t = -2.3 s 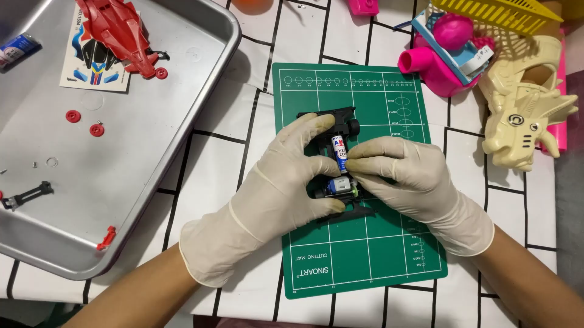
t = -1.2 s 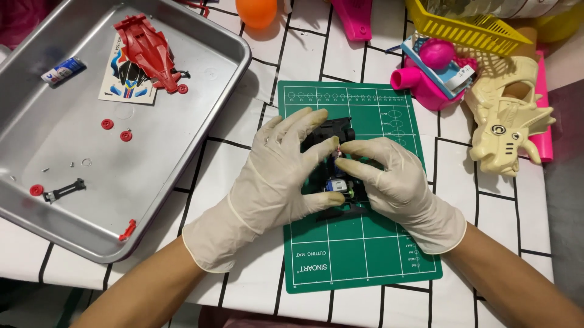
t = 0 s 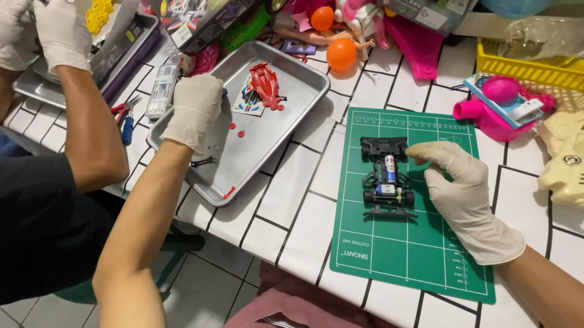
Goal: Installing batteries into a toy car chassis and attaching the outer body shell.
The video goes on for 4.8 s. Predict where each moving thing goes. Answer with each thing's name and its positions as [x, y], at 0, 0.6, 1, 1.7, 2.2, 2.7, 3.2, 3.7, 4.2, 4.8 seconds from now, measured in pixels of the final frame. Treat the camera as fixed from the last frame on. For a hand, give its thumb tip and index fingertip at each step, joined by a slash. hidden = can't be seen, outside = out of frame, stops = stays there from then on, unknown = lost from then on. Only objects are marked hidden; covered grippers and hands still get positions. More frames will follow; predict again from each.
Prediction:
blue and white AA battery: [224, 92] [367, 143] [381, 138] [383, 162] [374, 167] [372, 168] [371, 171] [371, 169] [373, 164] [374, 165]
left hand: [210, 92]/[210, 93] [367, 161]/[380, 130] [389, 149]/[387, 122] [384, 165]/[387, 148] [362, 152]/[369, 125] [362, 156]/[370, 134] [362, 159]/[370, 136] [359, 159]/[367, 137] [360, 189]/[364, 175] [359, 202]/[361, 171]
right hand: [434, 168]/[411, 153] [433, 166]/[410, 150] [417, 156]/[409, 143] [381, 179]/[383, 168] [377, 171]/[377, 166] [373, 175]/[369, 171] [371, 176]/[371, 173] [372, 175]/[373, 173] [376, 171]/[375, 166] [376, 171]/[376, 165]

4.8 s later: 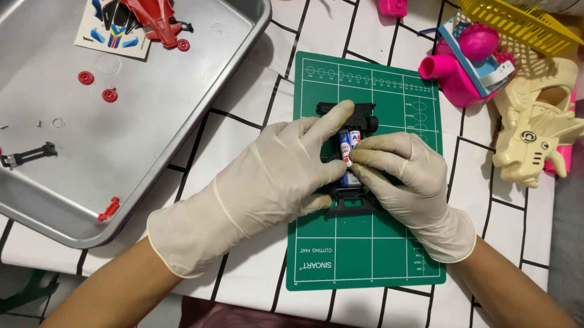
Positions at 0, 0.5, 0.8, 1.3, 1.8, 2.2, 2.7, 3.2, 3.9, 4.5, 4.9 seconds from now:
blue and white AA battery: [355, 140] [355, 140] [355, 140] [355, 140] [355, 140] [355, 140] [355, 140] [355, 140] [355, 140] [365, 152] [358, 155]
blue and white AA battery: [346, 149] [346, 146] [346, 148] [347, 149] [344, 147] [344, 148] [343, 147] [342, 147] [346, 144] [361, 154] [354, 158]
left hand: [327, 199]/[333, 163] [317, 202]/[339, 167] [319, 202]/[350, 161] [327, 186]/[345, 182] [329, 179]/[359, 143] [327, 182]/[346, 155] [330, 187]/[335, 167] [332, 192]/[349, 142] [351, 146]/[320, 94] [363, 170]/[350, 110] [362, 166]/[343, 110]
right hand: [352, 160]/[355, 154] [353, 159]/[355, 153] [353, 161]/[357, 156] [352, 165]/[355, 161] [349, 163]/[355, 157] [349, 164]/[354, 158] [349, 161]/[355, 156] [349, 163]/[352, 153] [355, 164]/[355, 161] [379, 176]/[372, 175] [406, 158]/[408, 141]

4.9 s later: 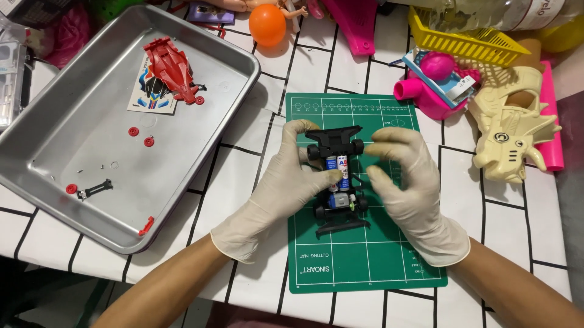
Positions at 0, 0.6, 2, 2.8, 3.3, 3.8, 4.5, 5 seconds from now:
black toy car chassis: [339, 180] [339, 173] [355, 180] [355, 182] [354, 183] [354, 179] [352, 179] [357, 173]
blue and white AA battery: [343, 170] [346, 164] [359, 170] stops
blue and white AA battery: [332, 170] [333, 164] [350, 171] [350, 172] [350, 174] [350, 170] stops
left hand: [338, 176]/[318, 133] [353, 173]/[316, 120] [385, 184]/[368, 179] [383, 184]/[371, 181] [387, 186]/[371, 184] [384, 182]/[369, 179] [380, 180]/[367, 176] [372, 205]/[359, 182]
right hand: [371, 165]/[369, 151] [342, 181]/[372, 112] [374, 151]/[376, 108] [375, 157]/[370, 109] [367, 162]/[372, 109] [360, 159]/[368, 113] [354, 152]/[360, 127] [362, 143]/[369, 126]

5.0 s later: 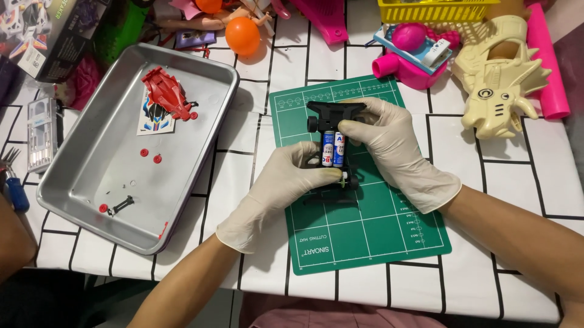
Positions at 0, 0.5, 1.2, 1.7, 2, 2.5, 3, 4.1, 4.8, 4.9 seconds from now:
black toy car chassis: [333, 153] [330, 156] [330, 157] [336, 152] [339, 152] [340, 152] [311, 117] [305, 125] stops
blue and white AA battery: [339, 149] [336, 153] [335, 154] [341, 149] [344, 149] [346, 149] [315, 114] [311, 122] stops
blue and white AA battery: [328, 149] [325, 152] [324, 155] [330, 148] [333, 148] [335, 149] [304, 118] [300, 125] stops
left hand: [348, 179]/[337, 161] [346, 178]/[335, 155] [345, 177]/[333, 156] [350, 176]/[341, 153] [351, 173]/[348, 165] [345, 173]/[345, 162] [318, 157]/[313, 123] [310, 163]/[311, 144] stops
right hand: [334, 124]/[340, 108] [329, 127]/[336, 107] [325, 130]/[331, 105] [333, 123]/[341, 99] [332, 122]/[340, 98] [335, 123]/[340, 100] [339, 111]/[331, 98] [336, 157]/[329, 143] stops

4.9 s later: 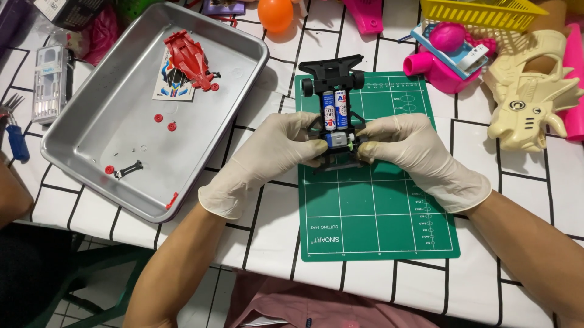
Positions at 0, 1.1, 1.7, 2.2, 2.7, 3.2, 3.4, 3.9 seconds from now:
black toy car chassis: [335, 112] [345, 128] [349, 138] [353, 143] [358, 141] stops
blue and white AA battery: [341, 109] [351, 122] [356, 132] [359, 137] [363, 142] stops
blue and white AA battery: [329, 111] [339, 121] [344, 131] [349, 135] [353, 138] stops
left hand: [337, 147]/[338, 127] [366, 138]/[356, 127] [376, 153]/[366, 139] [380, 154]/[363, 146] [373, 174]/[363, 149] [376, 178]/[367, 158] [377, 175]/[364, 159] [372, 171]/[357, 154]
right hand: [360, 149]/[354, 135] [364, 131]/[362, 119] [380, 111]/[369, 88] [357, 129]/[360, 105] [362, 119]/[367, 103] [362, 117]/[367, 100] stops

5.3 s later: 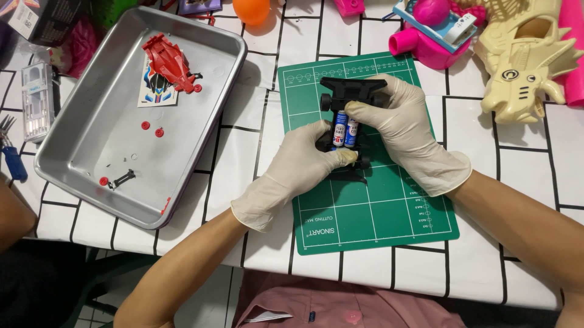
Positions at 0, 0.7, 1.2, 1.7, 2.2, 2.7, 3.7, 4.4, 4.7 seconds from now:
blue and white AA battery: [351, 132] [351, 123] [353, 123] [355, 123] [352, 125] [352, 125] [354, 114] [358, 113] [355, 130]
right hand: [343, 107]/[351, 90] [344, 95]/[350, 82] [343, 92]/[350, 84] [347, 91]/[357, 82] [346, 96]/[356, 85] [345, 96]/[355, 85] [338, 115]/[357, 84] [347, 122]/[358, 89] [349, 110]/[359, 89]

